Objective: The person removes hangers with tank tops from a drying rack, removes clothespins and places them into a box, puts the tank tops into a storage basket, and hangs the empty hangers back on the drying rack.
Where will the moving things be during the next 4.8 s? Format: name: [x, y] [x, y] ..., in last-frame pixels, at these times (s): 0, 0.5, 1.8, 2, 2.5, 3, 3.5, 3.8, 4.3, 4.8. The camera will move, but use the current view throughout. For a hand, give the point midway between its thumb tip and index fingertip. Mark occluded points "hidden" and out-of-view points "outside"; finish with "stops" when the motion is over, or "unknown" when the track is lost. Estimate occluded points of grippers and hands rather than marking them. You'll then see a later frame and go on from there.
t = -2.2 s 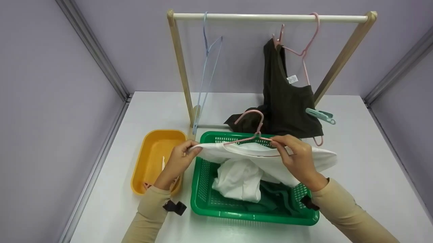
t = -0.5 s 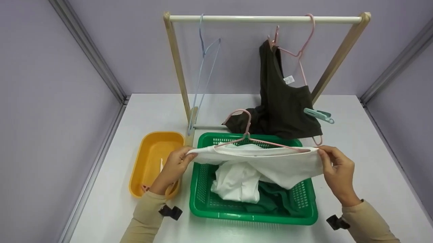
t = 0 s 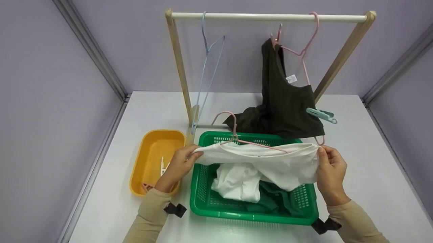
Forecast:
white tank top: [262, 159] [261, 158] [251, 159] [251, 161] stops
pink hanger: [237, 144] [234, 139] [236, 138] [234, 140] [236, 146] [241, 149] [242, 150] [243, 149] [244, 149] [251, 149]
right hand: [318, 146] [322, 146] [293, 164] [293, 165] [287, 177] [289, 168] [293, 156] [290, 159] [290, 160] [298, 159]

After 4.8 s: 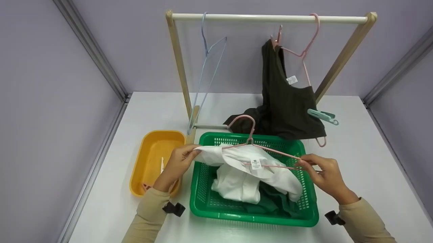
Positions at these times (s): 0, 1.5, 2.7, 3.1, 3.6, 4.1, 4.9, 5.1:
pink hanger: [250, 150] [304, 136] [283, 122] [279, 118] [275, 102] [273, 83] [270, 67] [268, 66]
left hand: [203, 149] [205, 151] [225, 185] [219, 171] [211, 161] [211, 162] stops
right hand: [298, 161] [358, 153] [338, 151] [334, 150] [322, 142] [310, 125] [299, 108] [296, 107]

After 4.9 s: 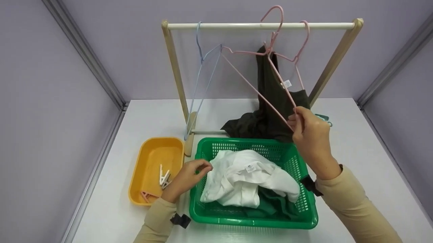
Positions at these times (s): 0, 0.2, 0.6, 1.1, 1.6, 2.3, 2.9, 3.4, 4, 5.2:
pink hanger: [264, 72] [262, 72] [256, 80] [253, 84] stops
right hand: [293, 111] [290, 110] [283, 114] [256, 128] [251, 138] [260, 145] [274, 145] [312, 136] [317, 133] [312, 116]

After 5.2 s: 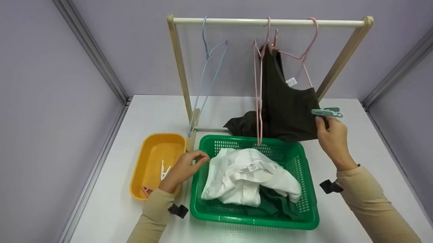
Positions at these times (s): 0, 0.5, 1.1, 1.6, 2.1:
dark olive tank top: [284, 109] [285, 109] [289, 108] [296, 106] [301, 113]
pink hanger: [301, 65] [302, 66] [308, 63] [327, 56] [330, 65]
teal clothespin: [327, 113] [331, 109] [337, 105] [358, 105] [369, 112]
pink clothespin: [273, 42] [271, 43] [275, 41] [285, 33] [275, 44]
left hand: [210, 158] [210, 148] [211, 149] [220, 153] [230, 149]
right hand: [317, 116] [322, 113] [329, 112] [345, 110] [351, 122]

